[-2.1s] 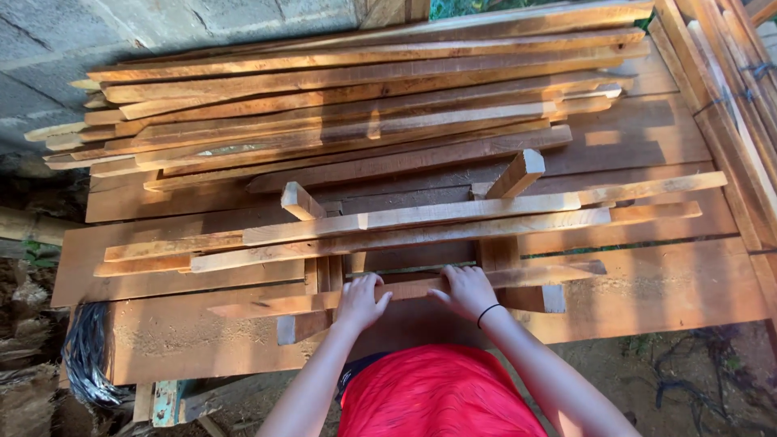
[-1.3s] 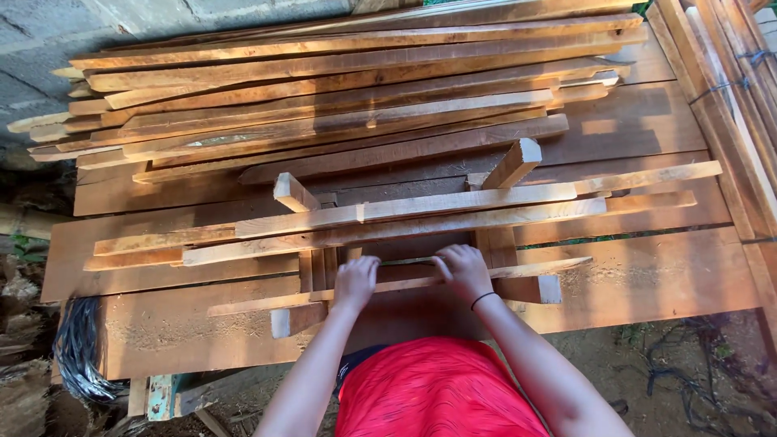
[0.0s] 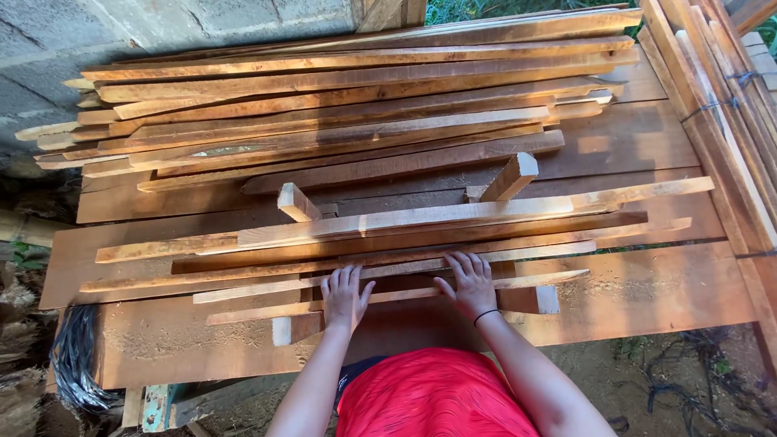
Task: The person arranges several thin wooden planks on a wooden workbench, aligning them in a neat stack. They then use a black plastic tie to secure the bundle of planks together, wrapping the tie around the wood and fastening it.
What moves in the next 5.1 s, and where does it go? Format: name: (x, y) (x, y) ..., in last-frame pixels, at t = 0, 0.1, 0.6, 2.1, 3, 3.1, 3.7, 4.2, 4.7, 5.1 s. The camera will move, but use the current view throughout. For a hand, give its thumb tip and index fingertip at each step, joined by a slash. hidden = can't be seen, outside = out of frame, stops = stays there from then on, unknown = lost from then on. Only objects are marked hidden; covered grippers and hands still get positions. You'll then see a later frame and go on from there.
long thin orange plank: (388, 257) (388, 257) (388, 257) (394, 269) (398, 268) (399, 273) (403, 287) (405, 294) (397, 289) (397, 289)
left hand: (373, 284)/(357, 266) (371, 281)/(357, 272) (373, 285)/(364, 278) (377, 275)/(360, 261) (372, 273)/(360, 267) (373, 279)/(360, 270) (375, 296)/(362, 280) (367, 308)/(366, 289) (375, 258)/(363, 246) (379, 262)/(361, 242)
right hand: (438, 280)/(449, 257) (440, 277)/(451, 262) (437, 281)/(447, 265) (439, 264)/(449, 254) (436, 266)/(451, 257) (436, 271)/(452, 260) (447, 289)/(457, 269) (452, 296)/(449, 279) (436, 257)/(447, 245) (428, 257)/(441, 234)

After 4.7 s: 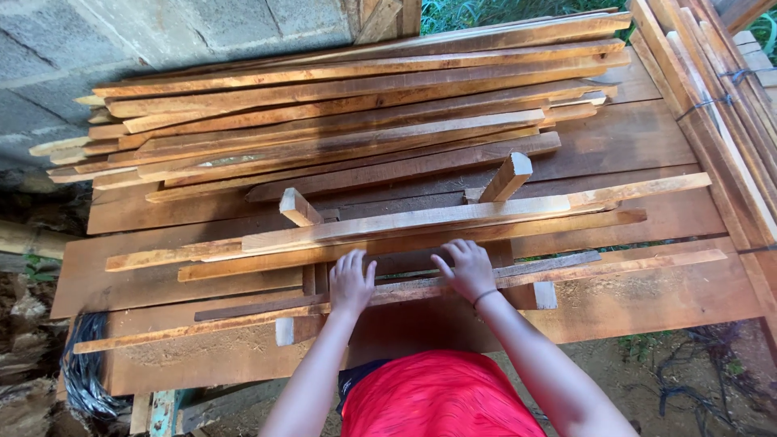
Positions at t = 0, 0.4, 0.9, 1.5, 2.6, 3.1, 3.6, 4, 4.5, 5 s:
short pale wooden plank: (407, 221) (407, 221) (407, 221) (407, 221) (397, 242) (404, 267) (403, 272) (404, 272) (405, 276) (406, 279)
left hand: (374, 266)/(362, 255) (378, 271)/(360, 251) (377, 271)/(359, 253) (375, 267)/(360, 249) (380, 270)/(354, 241) (373, 263)/(362, 267) (371, 268)/(364, 279) (370, 264)/(362, 267) (367, 264)/(365, 277) (369, 266)/(363, 276)
right hand: (433, 263)/(445, 252) (426, 264)/(439, 241) (418, 257)/(441, 242) (423, 253)/(440, 218) (426, 249)/(444, 224) (424, 260)/(438, 259) (420, 265)/(438, 268) (422, 262)/(439, 255) (430, 260)/(440, 266) (429, 260)/(443, 266)

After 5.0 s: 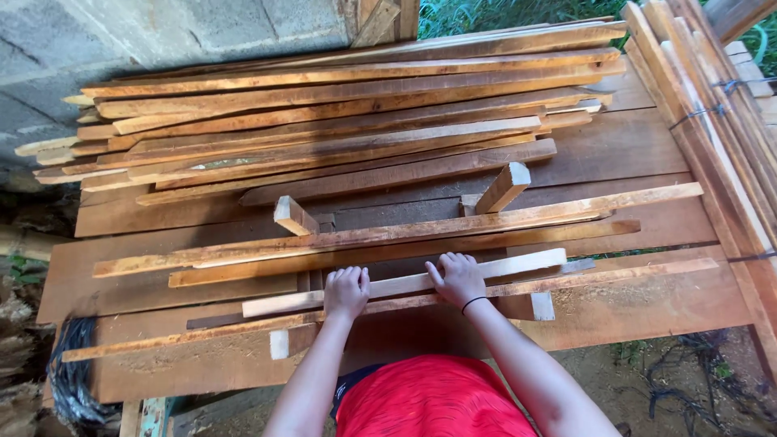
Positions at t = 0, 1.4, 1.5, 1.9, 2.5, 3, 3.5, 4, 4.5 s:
brown wooden plank: (407, 250) (407, 250) (407, 250) (412, 260) (409, 279) stops
long mottled wooden plank: (402, 232) (402, 232) (402, 232) (402, 232) (402, 232) (402, 232) (401, 229) (402, 235) (405, 265)
left hand: (366, 271)/(360, 281) (377, 279)/(370, 276) (377, 278)/(367, 261) (383, 280)/(363, 255) (378, 275)/(367, 283) (379, 276)/(368, 288) (375, 272)/(369, 278) (374, 274)/(369, 277) (375, 271)/(365, 261)
right hand: (428, 266)/(442, 273) (423, 272)/(433, 247) (422, 272)/(433, 244) (413, 273)/(432, 249) (416, 269)/(435, 274) (415, 270)/(439, 276) (414, 265)/(435, 223) (414, 266)/(437, 225) (422, 260)/(432, 256)

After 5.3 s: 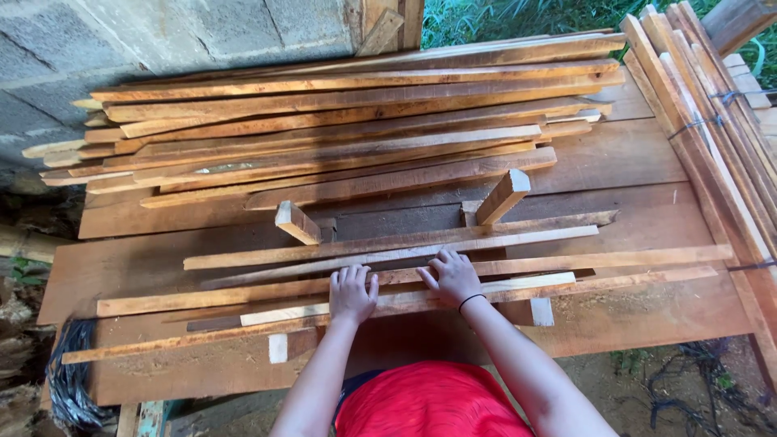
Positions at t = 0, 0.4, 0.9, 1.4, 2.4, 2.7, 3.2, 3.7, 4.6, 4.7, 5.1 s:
long mottled wooden plank: (410, 276) (406, 283) (404, 286) (406, 286) (400, 283) (402, 287) (403, 291) (403, 284) stops
pale greyish wooden plank: (401, 254) (401, 254) (401, 254) (401, 254) (401, 254) (401, 254) (401, 254) (396, 249) (397, 270) (397, 276) (400, 278)
left hand: (374, 277)/(366, 269) (370, 275)/(365, 280) (374, 276)/(368, 285) (371, 278)/(366, 283) (365, 276)/(361, 283) (365, 278)/(361, 288) (370, 275)/(362, 294) (373, 272)/(362, 253) (370, 271)/(364, 274) (370, 270)/(364, 278) (374, 272)/(365, 282)
right hand: (419, 271)/(432, 265) (420, 271)/(436, 275) (417, 280)/(429, 273) (419, 283)/(433, 278) (422, 279)/(433, 277) (423, 278)/(436, 282) (413, 284)/(433, 290) (412, 278)/(424, 243) (413, 280)/(430, 267) (415, 278)/(430, 272) (417, 271)/(434, 263)

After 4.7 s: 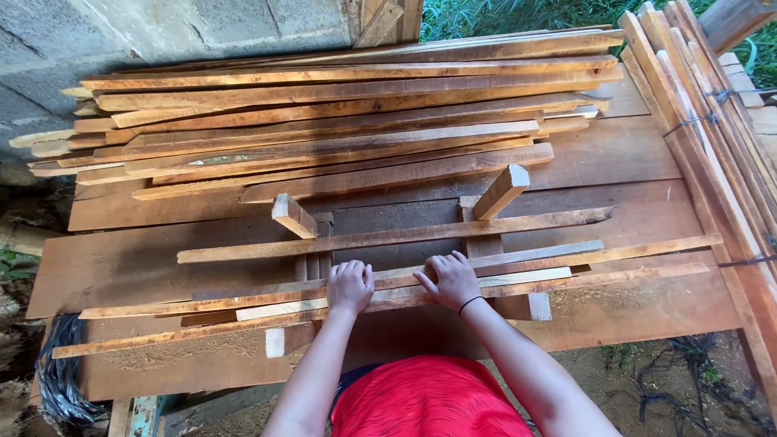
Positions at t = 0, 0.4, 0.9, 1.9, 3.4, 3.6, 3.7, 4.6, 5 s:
wooden plank with dark pointed tip: (396, 237) (396, 237) (396, 237) (396, 237) (396, 237) (396, 237) (396, 237) (401, 257) (394, 260)
left hand: (370, 267)/(364, 274) (374, 269)/(365, 279) (374, 268)/(366, 272) (372, 266)/(366, 263) (364, 258)/(356, 276) (360, 254)/(353, 271) (357, 254)/(352, 273) (370, 252)/(357, 255) (366, 256)/(361, 259)
right hand: (416, 275)/(430, 269) (417, 268)/(434, 260) (417, 266)/(434, 262) (420, 261)/(429, 259) (420, 255)/(434, 270) (422, 248)/(435, 262) (423, 256)/(435, 264) (415, 255)/(432, 244) (417, 258)/(429, 249)

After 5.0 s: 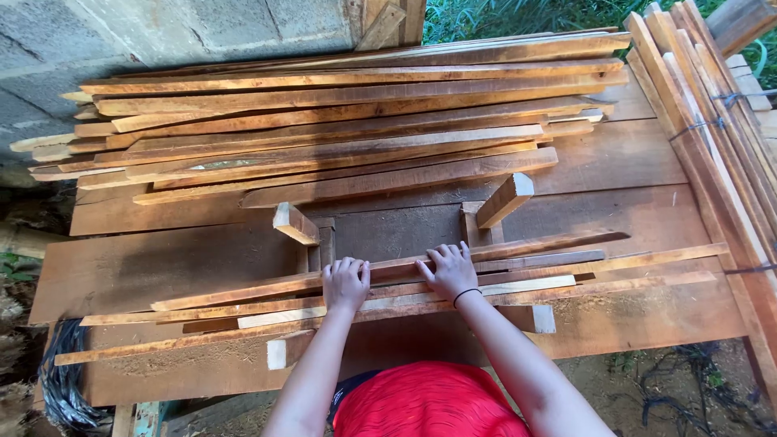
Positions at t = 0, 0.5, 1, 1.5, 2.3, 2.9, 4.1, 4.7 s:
right hand: (418, 266)/(430, 256) (420, 271)/(428, 264) (420, 273)/(430, 272) (416, 280)/(428, 279) (417, 273)/(427, 267) (412, 275)/(435, 271) (424, 269)/(433, 271) (423, 266)/(437, 276)

